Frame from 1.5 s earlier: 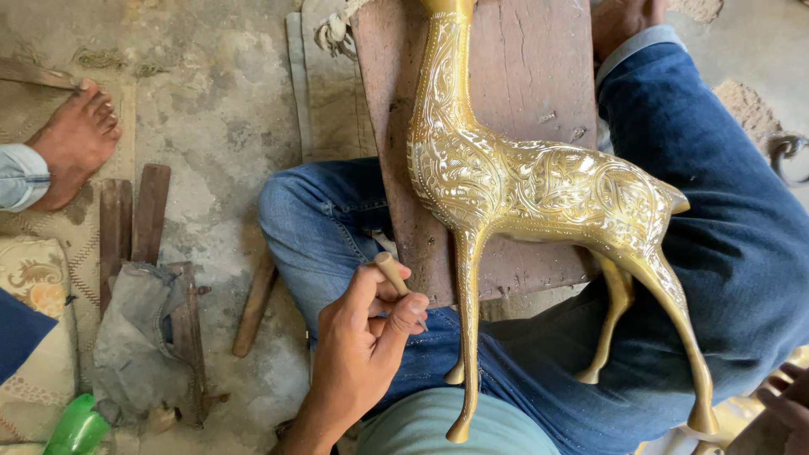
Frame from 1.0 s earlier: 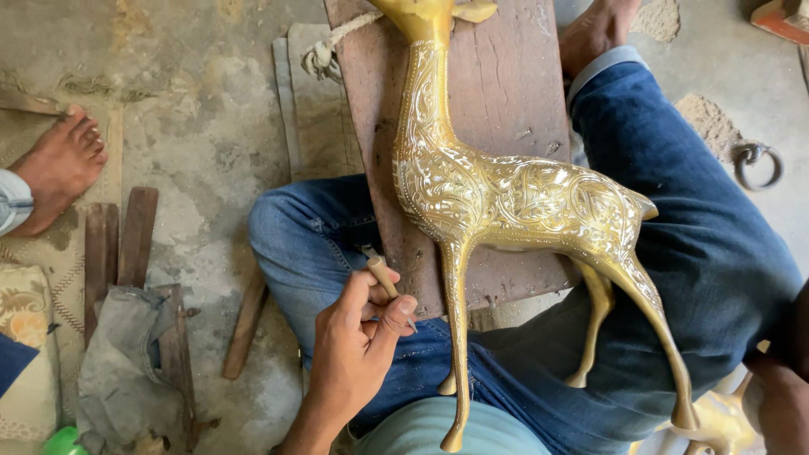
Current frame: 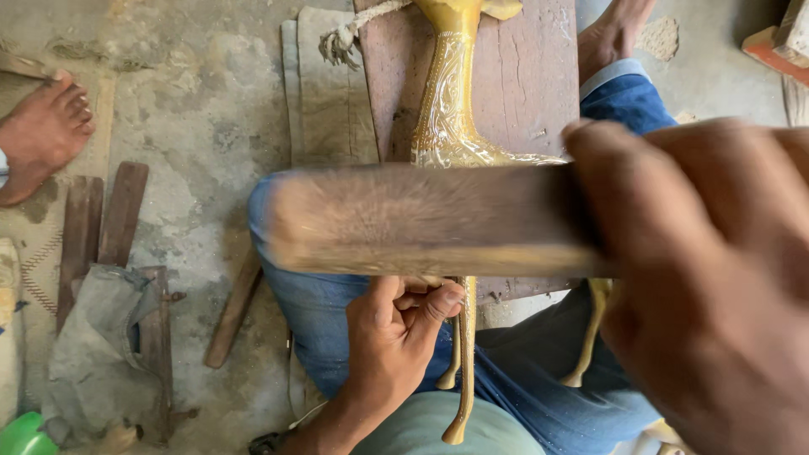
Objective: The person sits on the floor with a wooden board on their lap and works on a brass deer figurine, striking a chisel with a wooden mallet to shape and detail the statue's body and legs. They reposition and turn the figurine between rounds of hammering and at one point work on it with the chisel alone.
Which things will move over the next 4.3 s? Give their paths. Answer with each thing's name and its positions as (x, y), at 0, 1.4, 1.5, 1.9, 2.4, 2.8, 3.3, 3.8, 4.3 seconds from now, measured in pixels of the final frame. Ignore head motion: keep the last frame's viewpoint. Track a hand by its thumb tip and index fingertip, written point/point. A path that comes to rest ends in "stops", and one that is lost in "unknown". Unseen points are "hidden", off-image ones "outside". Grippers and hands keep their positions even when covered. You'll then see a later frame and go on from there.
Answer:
small chisel: (436, 283) (447, 301) (449, 303) (453, 324) (463, 323) (487, 311) (481, 331) (477, 344) (471, 352)
long wooden mallet stick: (544, 221) (538, 223) (583, 234) (601, 260) (671, 259) (661, 269) (656, 304) (653, 320) (649, 326)
left hand: (455, 293)/(443, 287) (468, 315)/(457, 311) (469, 318)/(457, 312) (467, 330)/(456, 324) (486, 342)/(463, 323) (496, 344)/(482, 299) (488, 355)/(477, 313) (483, 370)/(469, 331) (482, 373)/(468, 336)
right hand: (637, 238)/(596, 140) (632, 249)/(558, 155) (643, 261)/(569, 162) (664, 287)/(589, 186) (757, 296)/(700, 194) (702, 294)/(672, 219) (691, 329)/(655, 257) (681, 352)/(665, 273) (685, 360)/(658, 279)

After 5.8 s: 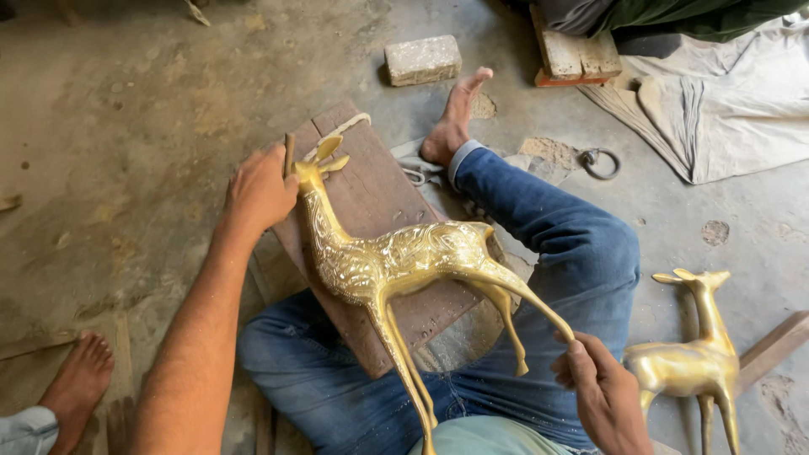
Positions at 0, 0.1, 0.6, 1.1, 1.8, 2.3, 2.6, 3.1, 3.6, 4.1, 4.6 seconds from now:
engraved brass deer figurine: (398, 260) (399, 261) (400, 260) (349, 325) (351, 420) (339, 418) outside outside (359, 444) stops
small chisel: (289, 157) (291, 157) (318, 139) (80, 388) outside outside outside outside outside (230, 397) (356, 258)
long wooden mallet stick: (774, 349) (774, 349) (774, 349) hidden hidden hidden hidden hidden hidden hidden (594, 340)
left hand: (302, 169)/(290, 145) (302, 174)/(296, 153) (334, 159)/(323, 148) (134, 395)/(124, 406) outside outside outside outside outside (261, 400)/(245, 390) (373, 276)/(358, 261)
right hand: (577, 348)/(561, 341) (578, 344)/(560, 349) (548, 368)/(598, 335) (508, 233)/(505, 228) (345, 263)/(335, 245) outside/(404, 411) outside/(396, 445) outside outside/(418, 441) (539, 313)/(547, 303) (571, 312)/(591, 303)

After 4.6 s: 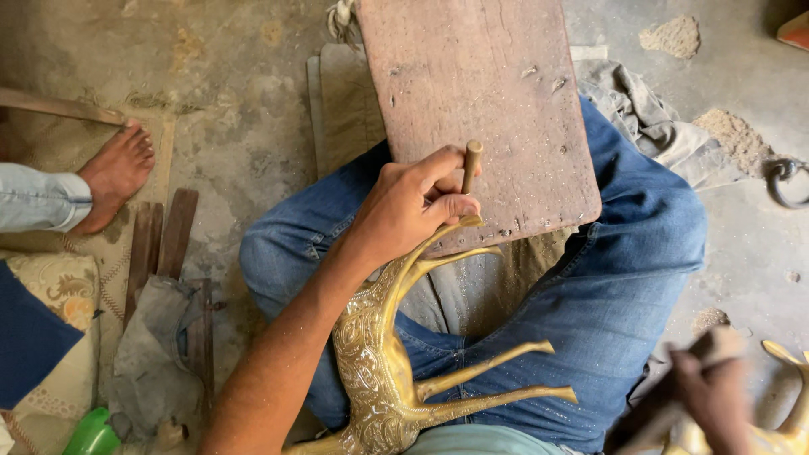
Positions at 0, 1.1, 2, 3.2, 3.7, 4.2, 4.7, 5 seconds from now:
small chisel: (469, 171) (480, 216) (476, 226) (472, 216) (461, 224) (458, 222) (448, 223) (452, 219)
long wooden mallet stick: (676, 385) (656, 235) (641, 246) (632, 230) (620, 232) (627, 221) (614, 224) (612, 205)
left hand: (479, 204)/(469, 176) (475, 226)/(501, 194) (465, 230)/(490, 205) (466, 238)/(471, 205) (455, 234)/(465, 212) (456, 239)/(458, 210) (453, 237)/(450, 212) (453, 240)/(446, 208)
right hand: (665, 342)/(692, 343) (681, 259)/(698, 212) (658, 266)/(674, 232) (625, 257)/(639, 218) (628, 244)/(642, 211) (626, 243)/(634, 211) (613, 238)/(622, 198) (621, 231)/(623, 193)

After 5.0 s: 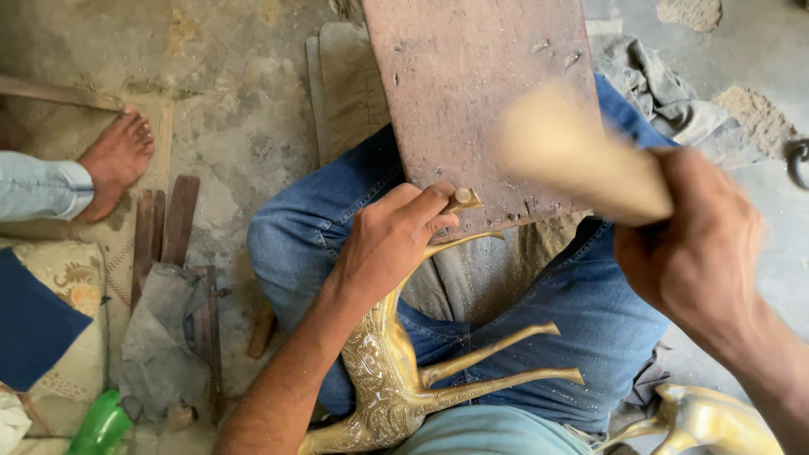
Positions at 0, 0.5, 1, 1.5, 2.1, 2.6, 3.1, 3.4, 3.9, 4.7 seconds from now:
small chisel: (456, 200) (454, 194) (454, 193) (455, 200) (452, 198) (447, 203) (447, 202) (445, 199) (441, 200) (420, 208)
long wooden mallet stick: (626, 183) (616, 184) (608, 179) (618, 183) (624, 183) (595, 190) (601, 178) (582, 177) (570, 170) (551, 175)
left hand: (457, 222)/(450, 189) (453, 222)/(446, 188) (450, 223)/(446, 189) (445, 228)/(444, 195) (444, 226)/(441, 197) (442, 227)/(439, 197) (441, 229)/(437, 199) (436, 223)/(433, 197) (436, 231)/(424, 203) (427, 234)/(411, 209)
right hand: (634, 210)/(638, 170) (621, 199)/(642, 162) (628, 197)/(641, 166) (614, 200)/(639, 161) (601, 217)/(616, 177) (606, 209)/(608, 169) (589, 204)/(600, 160) (594, 207)/(586, 160) (563, 203)/(571, 159) (563, 198)/(560, 158)

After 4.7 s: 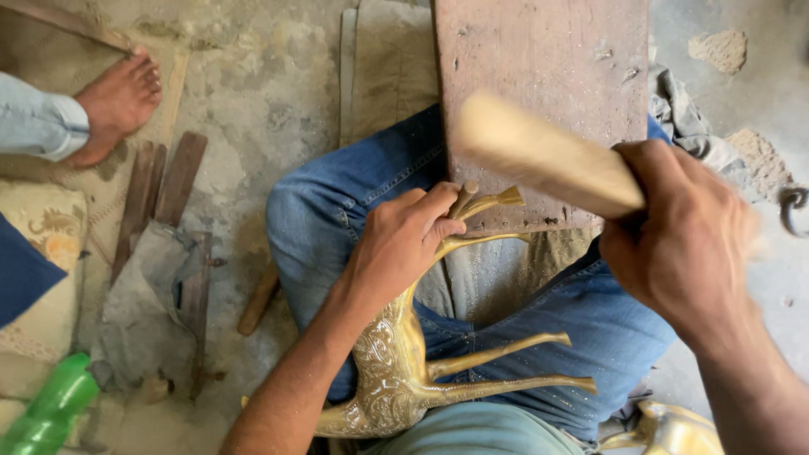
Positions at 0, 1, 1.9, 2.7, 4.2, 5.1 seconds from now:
small chisel: (463, 198) (446, 205) (438, 203) (431, 211) stops
long wooden mallet stick: (604, 183) (619, 198) (589, 187) (617, 198) (598, 210) (595, 190)
left hand: (466, 227)/(454, 199) (461, 224)/(437, 211) (456, 225)/(433, 216) (449, 233)/(431, 221) (446, 237)/(430, 216) (444, 240)/(427, 216)
right hand: (613, 207)/(618, 168) (605, 210)/(600, 170) (593, 204)/(588, 167) (584, 200)/(579, 162) (596, 230)/(596, 180) (613, 218)/(588, 171)

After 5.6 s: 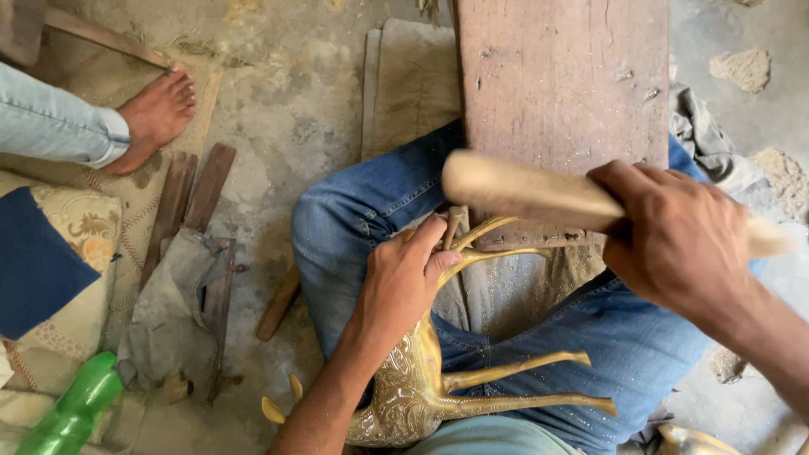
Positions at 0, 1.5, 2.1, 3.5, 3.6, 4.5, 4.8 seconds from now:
small chisel: (451, 229) (444, 238) (440, 239) (436, 258) (434, 256) (435, 267) (431, 263)
long wooden mallet stick: (604, 209) (593, 219) (593, 207) (616, 243) (584, 221) (615, 248) (579, 231)
left hand: (462, 254)/(449, 229) (455, 261)/(435, 243) (450, 260)/(432, 246) (447, 273)/(430, 263) (446, 273)/(427, 266) (445, 280)/(430, 263) (442, 280)/(426, 268)
right hand: (617, 227)/(597, 191) (613, 232)/(600, 210) (610, 229)/(600, 191) (598, 250)/(591, 214) (595, 244)/(595, 207) (598, 262)/(583, 217) (596, 256)/(594, 219)

